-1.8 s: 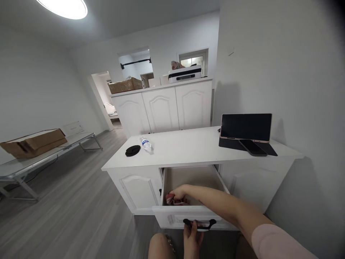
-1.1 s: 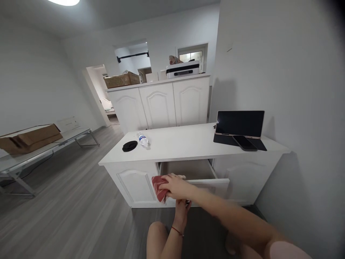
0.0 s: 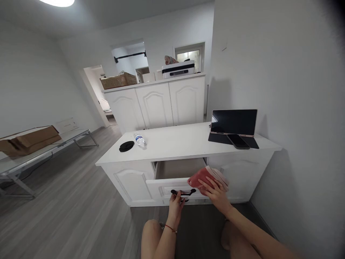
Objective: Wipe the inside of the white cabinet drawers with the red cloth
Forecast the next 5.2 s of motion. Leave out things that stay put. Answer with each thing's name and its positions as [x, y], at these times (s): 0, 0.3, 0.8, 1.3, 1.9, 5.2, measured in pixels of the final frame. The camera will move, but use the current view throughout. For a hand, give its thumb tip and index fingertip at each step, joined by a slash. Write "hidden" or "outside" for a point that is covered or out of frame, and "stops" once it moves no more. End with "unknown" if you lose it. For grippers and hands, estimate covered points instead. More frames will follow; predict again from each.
red patterned cloth: [206, 179] [212, 186] [206, 195] [179, 199] [161, 187] hidden
white drawer with black handle: [183, 189] [183, 188] [184, 189] [180, 168] stops
left hand: [181, 190]/[178, 194] [181, 190]/[178, 195] [181, 190]/[179, 194] [172, 198]/[169, 199] [162, 214]/[159, 214] [178, 178]/[178, 180]
right hand: [202, 191]/[198, 189] [209, 194]/[204, 193] [206, 202]/[201, 203] [180, 206]/[176, 208] [157, 196]/[155, 194] unknown

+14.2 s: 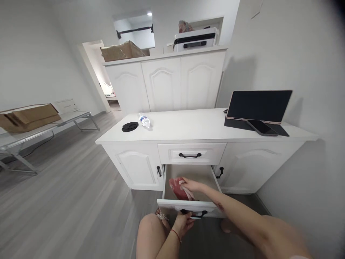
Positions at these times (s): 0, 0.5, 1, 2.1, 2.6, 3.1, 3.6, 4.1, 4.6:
red patterned cloth: [180, 189] [168, 203] [187, 202] [200, 200] [173, 201] [187, 210] [215, 204] [211, 197] [187, 191]
white drawer with black handle: [193, 209] [195, 207] [193, 206] [193, 202] [195, 203] [195, 203] [193, 199] stops
left hand: [193, 213]/[188, 210] [187, 214]/[189, 212] [193, 225]/[190, 212] [193, 225]/[188, 211] unknown
right hand: [180, 185]/[177, 185] [167, 214]/[163, 208] [185, 215]/[179, 210] [203, 213]/[190, 209] [171, 215]/[165, 209] [188, 219]/[184, 212] [220, 219]/[208, 216] [216, 214]/[205, 208] [189, 209]/[186, 210]

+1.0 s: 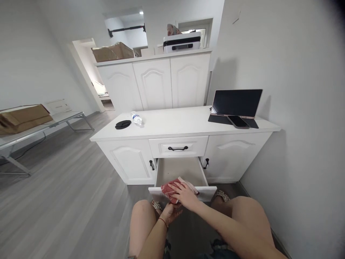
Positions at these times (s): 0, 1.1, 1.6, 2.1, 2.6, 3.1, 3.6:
red patterned cloth: [175, 189] [187, 187] [165, 191] [177, 198] [201, 191] [197, 185] [176, 181]
white drawer with black handle: [182, 194] [182, 191] [184, 191] [184, 191] [182, 187] stops
right hand: [173, 200]/[168, 196] [190, 197]/[179, 195] [163, 202]/[157, 198] [178, 205]/[175, 199] [205, 203]/[196, 202] [201, 198]/[192, 194] [178, 196]/[175, 197]

